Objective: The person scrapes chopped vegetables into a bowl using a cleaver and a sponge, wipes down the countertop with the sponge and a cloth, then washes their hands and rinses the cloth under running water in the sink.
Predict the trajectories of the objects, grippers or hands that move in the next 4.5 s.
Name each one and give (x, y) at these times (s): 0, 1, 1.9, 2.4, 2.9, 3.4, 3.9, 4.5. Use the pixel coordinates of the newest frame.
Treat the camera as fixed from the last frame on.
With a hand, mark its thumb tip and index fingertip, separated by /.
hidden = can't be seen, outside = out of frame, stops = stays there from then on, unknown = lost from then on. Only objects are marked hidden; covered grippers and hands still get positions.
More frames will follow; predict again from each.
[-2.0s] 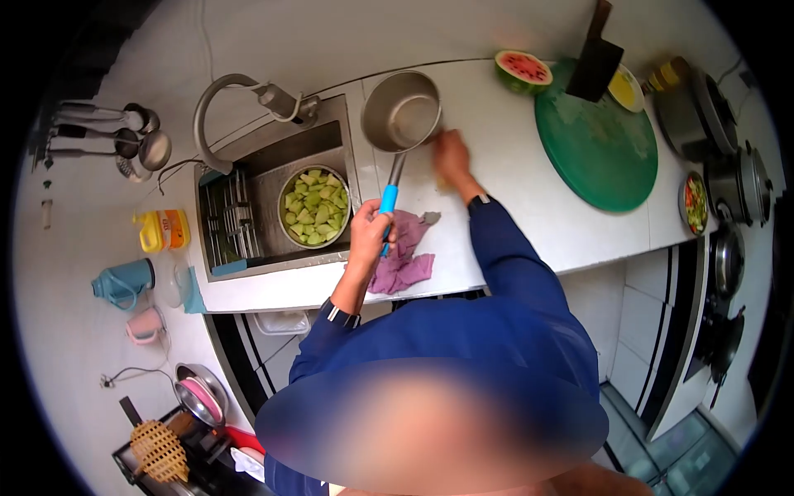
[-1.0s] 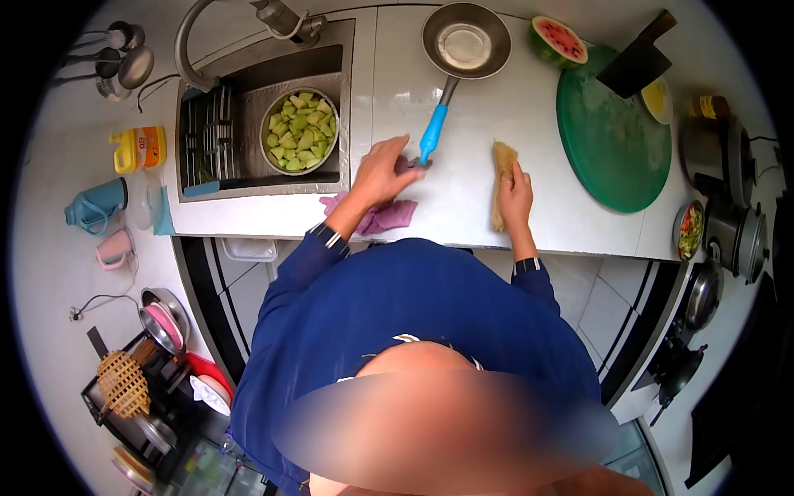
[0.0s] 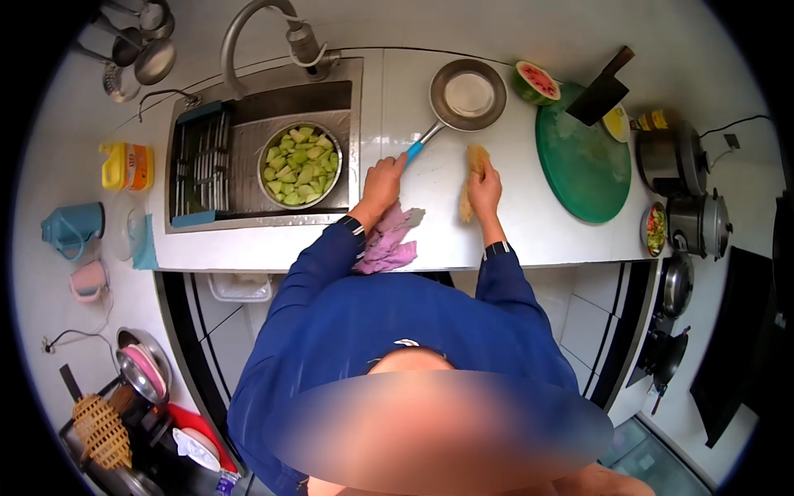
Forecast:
tan loofah sponge: (473, 181) (415, 183) (406, 185) (355, 173) (337, 204) (278, 214) (252, 215) (248, 199)
pink cloth: (390, 241) (377, 238) (324, 243) (277, 239) (248, 249) (249, 284) (241, 286) (218, 259)
left hand: (396, 176)/(404, 157) (366, 249)/(373, 240) (304, 258)/(311, 245) (256, 251)/(255, 237) (231, 268)/(224, 256) (237, 305)/(226, 296) (226, 310)/(216, 301) (200, 273)/(195, 263)
right hand: (476, 174)/(485, 159) (416, 183)/(429, 166) (410, 179)/(414, 163) (359, 169)/(360, 153) (342, 197)/(343, 181) (278, 207)/(276, 187) (253, 211)/(241, 202) (251, 201)/(247, 190)

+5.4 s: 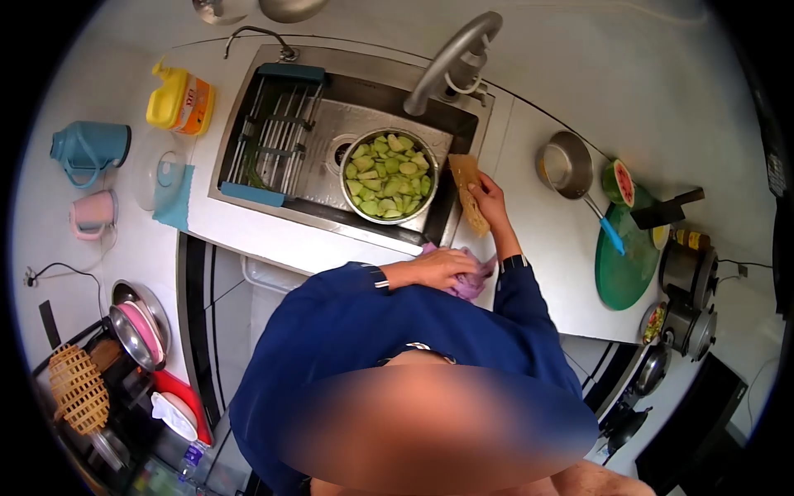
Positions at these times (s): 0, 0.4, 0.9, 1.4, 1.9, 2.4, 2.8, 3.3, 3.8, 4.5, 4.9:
tan loofah sponge: (468, 193) (444, 177) (328, 122) (317, 190) (304, 232) (285, 244) (283, 248) (245, 252) (181, 297) (239, 230) (360, 183)
pink cloth: (464, 273) (429, 279) stops
steel bowl of chopped green vegetables: (388, 176) (388, 176) (388, 176) (388, 176) (388, 176) (390, 175) (388, 171) (358, 174) (229, 211) (201, 210) (201, 210)
left hand: (454, 279)/(473, 271) (397, 249)/(401, 241) (328, 279)/(330, 273) (302, 241)/(302, 230) (302, 228)/(309, 226) (280, 246)/(286, 245) (278, 249)/(284, 246) (243, 253)/(249, 252) (183, 302)/(187, 294) (233, 232)/(246, 230) (353, 179)/(358, 181)
right hand: (469, 183)/(470, 170) (445, 167)/(438, 153) (337, 114)/(341, 105) (327, 181)/(330, 174) (407, 203)/(415, 201) (412, 203)/(414, 202) (413, 201)/(416, 196) (399, 208)/(399, 199) (274, 217)/(272, 206) (326, 159)/(324, 162) (492, 94)/(481, 101)

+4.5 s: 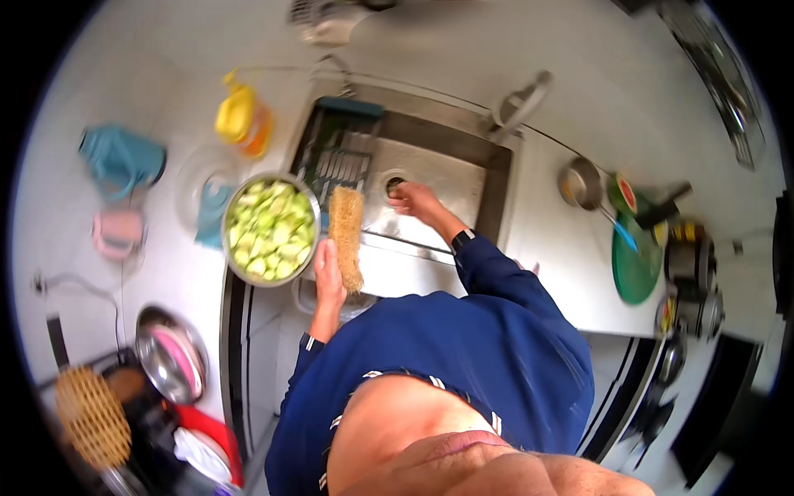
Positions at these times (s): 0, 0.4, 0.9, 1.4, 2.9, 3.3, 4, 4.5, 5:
tan loofah sponge: (346, 237) (443, 202) (466, 171) (471, 169) (339, 250) stops
left hand: (332, 242)/(342, 242) (435, 200)/(436, 202) (466, 170)/(459, 173) (451, 213)/(442, 196) (226, 136)/(219, 127) (223, 120)/(223, 115) (245, 105)/(242, 80) stops
right hand: (401, 184)/(397, 188) (528, 131)/(520, 137) (505, 147)/(500, 151) (477, 157)/(470, 149) (368, 167)/(367, 158) (329, 136)/(326, 138) (293, 73)/(269, 87) (284, 78)/(261, 88) (301, 82)/(280, 92)

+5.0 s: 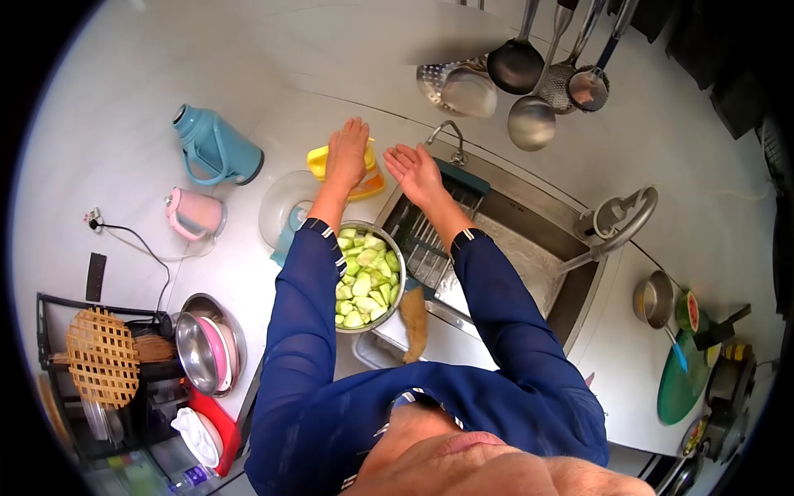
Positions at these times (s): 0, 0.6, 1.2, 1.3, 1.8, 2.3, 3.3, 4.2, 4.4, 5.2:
left hand: (356, 151)/(366, 125) (358, 152)/(364, 125) (472, 221)/(502, 218) (503, 242)/(527, 240) (563, 288)/(571, 266) (540, 299)/(536, 289) (540, 246)/(538, 242) (542, 292)/(543, 280) (539, 291)/(537, 282) (527, 280)/(527, 288)
right hand: (419, 143)/(396, 146) (416, 143)/(394, 144) (490, 303)/(499, 259) (516, 276)/(530, 247) (570, 273)/(540, 280) (528, 259)/(530, 267) (528, 285)/(527, 273) (539, 281)/(534, 275) (532, 294)/(526, 286) (508, 281)/(509, 283)

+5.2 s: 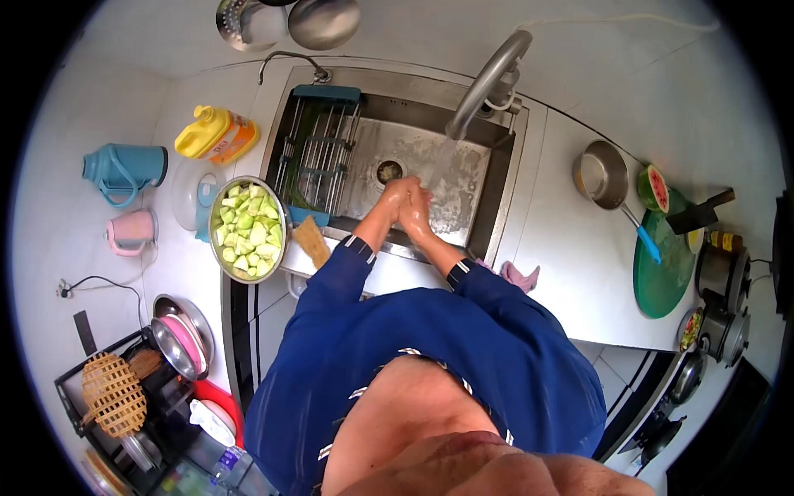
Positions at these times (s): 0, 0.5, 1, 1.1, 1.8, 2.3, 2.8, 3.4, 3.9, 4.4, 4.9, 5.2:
left hand: (419, 178)/(424, 187) (415, 162)/(432, 160) (435, 141)/(443, 137) (435, 150)/(441, 145) (439, 187)/(439, 184) (453, 171)/(449, 166) (449, 168)/(451, 158) (422, 193)/(429, 183) (401, 139)/(412, 139) (410, 150)/(435, 148) (427, 151)/(426, 155) (432, 155)/(424, 155)
right hand: (402, 184)/(407, 185) (422, 139)/(418, 147) (431, 166)/(426, 163) (439, 163)/(427, 160) (443, 138)/(435, 142) (439, 134)/(431, 141) (420, 187)/(416, 186) (452, 159)/(453, 157) (450, 86)/(419, 77) (427, 115)/(422, 127) (421, 165)/(419, 165) (430, 131)/(421, 136)

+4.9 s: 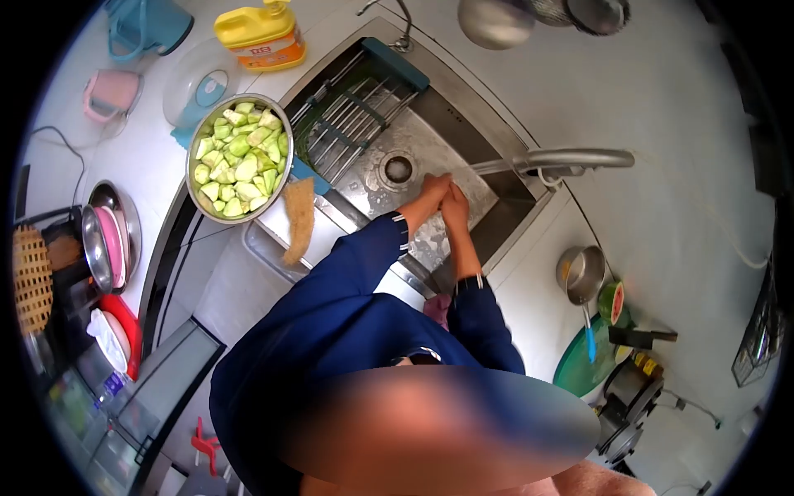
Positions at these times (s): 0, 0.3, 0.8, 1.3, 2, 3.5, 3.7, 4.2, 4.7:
left hand: (452, 173)/(447, 175) (456, 181)/(447, 175) (450, 199)/(447, 191) (416, 142)/(447, 159) (491, 176)/(480, 162) (436, 199)/(445, 185) (431, 186)/(436, 176) (439, 173)/(434, 169) (472, 193)/(470, 196)
right hand: (444, 186)/(441, 184) (481, 167)/(469, 165) (466, 168)/(453, 170) (477, 110)/(469, 128) (464, 154)/(463, 152) (439, 189)/(431, 181) (449, 164)/(442, 162) (462, 160)/(451, 161) (445, 125)/(441, 130)

